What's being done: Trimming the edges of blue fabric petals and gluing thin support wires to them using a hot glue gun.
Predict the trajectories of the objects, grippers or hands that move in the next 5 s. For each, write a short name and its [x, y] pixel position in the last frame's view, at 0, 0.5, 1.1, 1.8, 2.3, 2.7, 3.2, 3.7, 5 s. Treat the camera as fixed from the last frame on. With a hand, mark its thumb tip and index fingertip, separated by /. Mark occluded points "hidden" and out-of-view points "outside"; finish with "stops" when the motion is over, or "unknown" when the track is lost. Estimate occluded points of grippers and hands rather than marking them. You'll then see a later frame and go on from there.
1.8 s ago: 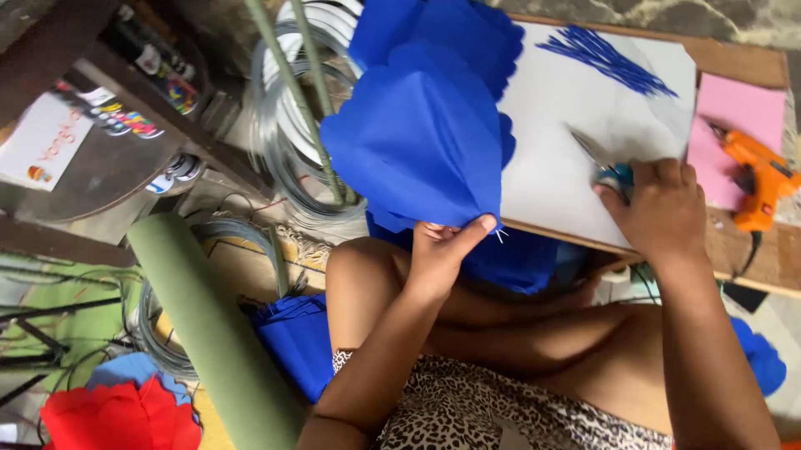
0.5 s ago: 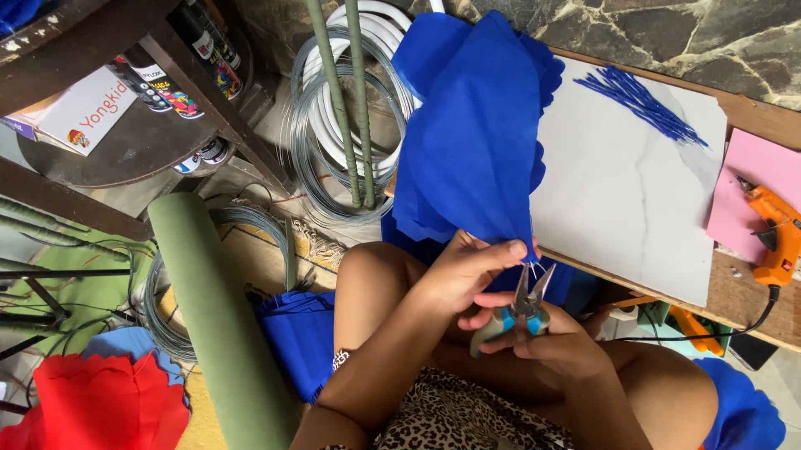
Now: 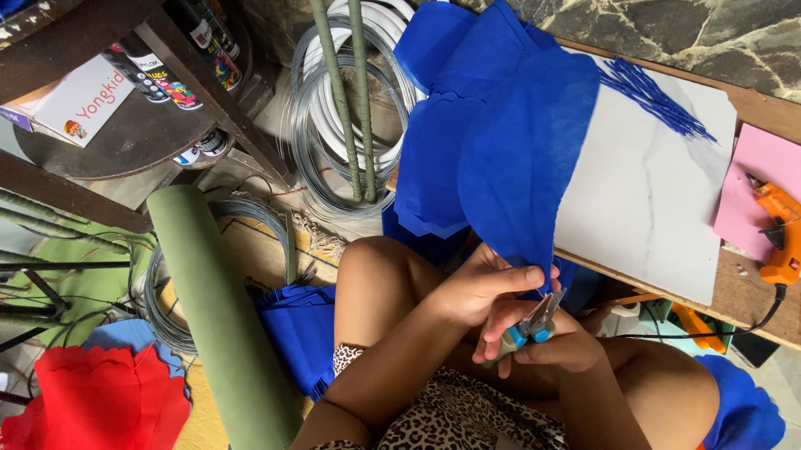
blue fabric petal with wires: [526, 156] [535, 155] [544, 166] [522, 160] [488, 179] [483, 182] [497, 184] [535, 178] [493, 184]
blue-handled needle-nose pliers: [536, 325] [550, 323] [594, 314] [547, 337] [534, 353] [527, 353] [542, 353] [610, 319] [535, 347]
left hand: [537, 277]/[550, 272] [539, 280]/[546, 281] [542, 283]/[550, 267] [543, 291]/[553, 289] [538, 296]/[537, 294] [537, 301]/[534, 296] [542, 296]/[546, 289] [545, 284]/[548, 277] [545, 288]/[543, 287]
right hand: [521, 358]/[495, 334] [539, 349]/[516, 342] [624, 341]/[563, 305] [544, 372]/[501, 348] [525, 383]/[493, 354] [514, 383]/[485, 359] [530, 387]/[508, 374] [643, 341]/[619, 327] [518, 394]/[498, 365]

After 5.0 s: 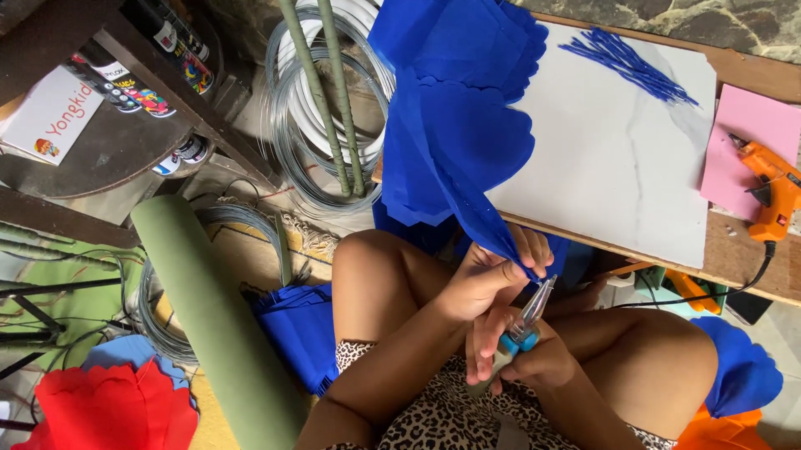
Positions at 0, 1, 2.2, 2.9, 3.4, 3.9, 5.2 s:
blue fabric petal with wires: [466, 169] [486, 169] [451, 176] [420, 169] [455, 167] [453, 170] [471, 164]
blue-handled needle-nose pliers: [523, 329] [563, 311] [537, 314] [556, 267] [563, 236] [559, 238] [575, 236]
left hand: [526, 269]/[524, 268] [535, 261]/[536, 251] [531, 257]/[527, 251] [505, 210]/[501, 196] [533, 208]/[520, 207] [532, 215]/[520, 217] [546, 207]/[543, 230]
right hand: [509, 376]/[488, 350] [585, 341]/[527, 302] [526, 353]/[505, 332] [541, 291]/[538, 240] [557, 225]/[570, 200] [554, 218]/[566, 211] [584, 209]/[586, 205]

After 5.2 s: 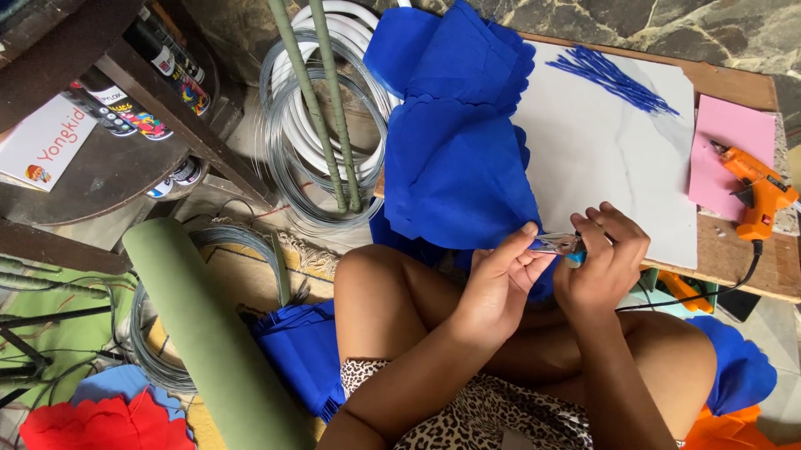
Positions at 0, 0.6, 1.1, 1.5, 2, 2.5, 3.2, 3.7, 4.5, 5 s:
blue fabric petal with wires: [463, 181] [446, 189] [434, 189] [436, 200] [436, 216] [435, 219] [446, 186] [466, 180] [447, 131] [559, 159]
blue-handled needle-nose pliers: [567, 246] [565, 250] [547, 251] [542, 251] [538, 252] [541, 254] [555, 243] [570, 236] [618, 192] [625, 178]
left hand: [538, 220]/[536, 242] [537, 226]/[521, 220] [540, 229]/[520, 210] [542, 234]/[513, 208] [539, 234]/[511, 213] [544, 236]/[514, 216] [526, 221]/[511, 216] [540, 220]/[532, 223] [530, 209]/[517, 201] [540, 257]/[543, 241]
right hand: [574, 220]/[576, 216] [563, 256]/[566, 230] [525, 272]/[530, 245] [514, 268]/[519, 248] [499, 259]/[505, 237] [497, 258]/[506, 235] [536, 243]/[563, 212] [555, 218]/[575, 207] [596, 198]/[627, 189] [608, 170]/[620, 158]

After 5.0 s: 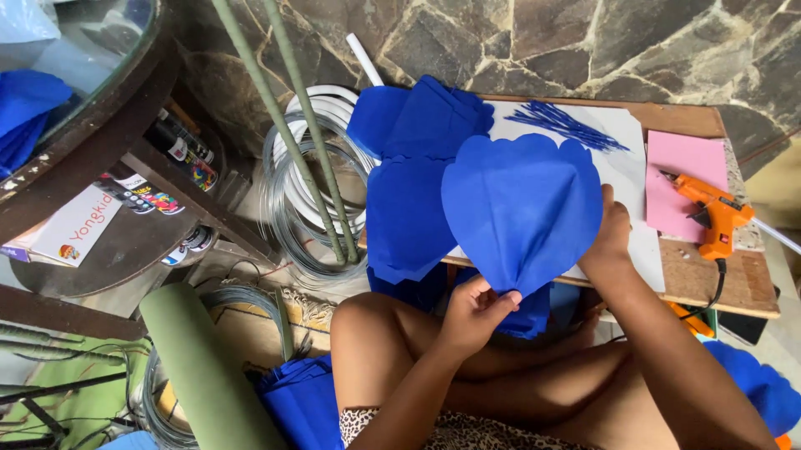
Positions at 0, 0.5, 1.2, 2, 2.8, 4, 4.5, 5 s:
blue fabric petal with wires: [522, 210] [539, 233] [588, 265] [458, 186] [438, 199] [419, 219] [425, 213] [430, 208]
left hand: [517, 301]/[519, 285] [522, 314]/[524, 305] [532, 338]/[530, 335] [502, 268]/[506, 267] [502, 268]/[494, 260] [504, 267]/[497, 255] stops
right hand: [578, 213]/[588, 201] [588, 215]/[572, 166] [595, 203]/[577, 162] [516, 274]/[506, 274] [514, 275]/[514, 268] [516, 266]/[514, 267] [517, 268]/[517, 268] [519, 273]/[514, 274]

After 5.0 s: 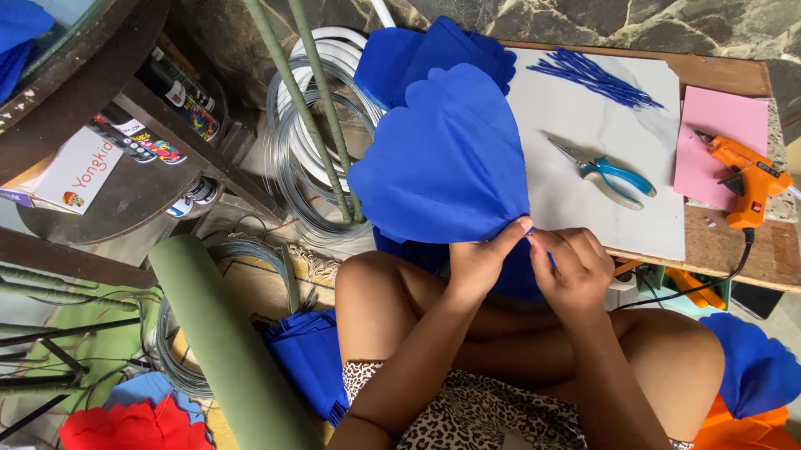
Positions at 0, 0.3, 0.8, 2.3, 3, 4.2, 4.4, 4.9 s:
blue fabric petal with wires: [444, 160] [448, 161] [484, 158] [556, 201] [556, 198] [553, 200] stops
left hand: [526, 225]/[519, 214] [524, 229]/[517, 217] [539, 246]/[536, 242] [520, 248]/[515, 242] [522, 249]/[515, 247] [515, 246]/[510, 241] [515, 247]/[512, 242] [539, 263]/[524, 233]
right hand: [537, 232]/[532, 233] [530, 240]/[532, 236] [534, 252]/[525, 253] [541, 255]/[560, 228] [551, 254]/[563, 228] [554, 249]/[560, 229] [559, 246]/[566, 225] [547, 250]/[568, 224]

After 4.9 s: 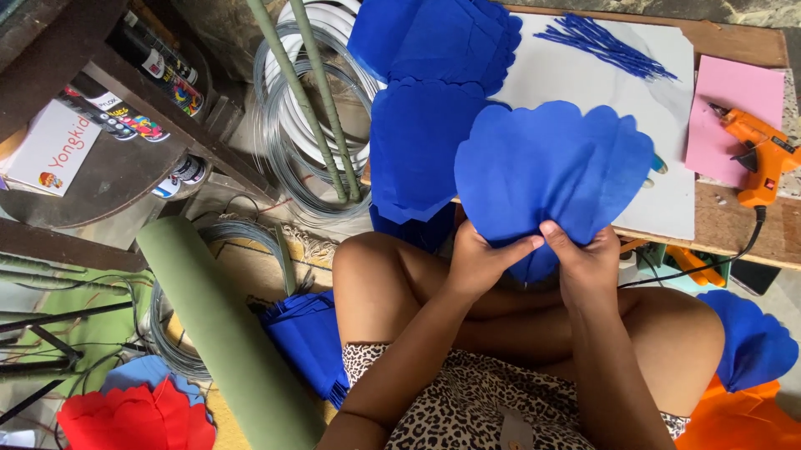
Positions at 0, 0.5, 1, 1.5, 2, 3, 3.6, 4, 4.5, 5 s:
blue fabric petal with wires: [553, 179] [563, 182] [481, 149] [497, 254] [613, 340] [763, 352] [759, 340] stops
blue-handled needle-nose pliers: [656, 166] [656, 166] [656, 166] [656, 166] [656, 166] [656, 166] [656, 166] [656, 166] [593, 141] [743, 49]
left hand: [541, 246]/[526, 215] [540, 267]/[532, 238] [517, 228]/[499, 208] [461, 200]/[459, 171] [518, 245]/[522, 230] [492, 240]/[494, 230] [483, 245]/[487, 242] [461, 240]/[468, 227] [391, 205]/[394, 194] [376, 190]/[378, 181]
right hand: [549, 232]/[571, 205] [557, 231]/[577, 204] [517, 242]/[520, 234] [589, 282]/[588, 276] [747, 394]/[739, 375] [759, 401]/[758, 404] outside outside [598, 174]/[611, 156] [734, 63]/[742, 57]

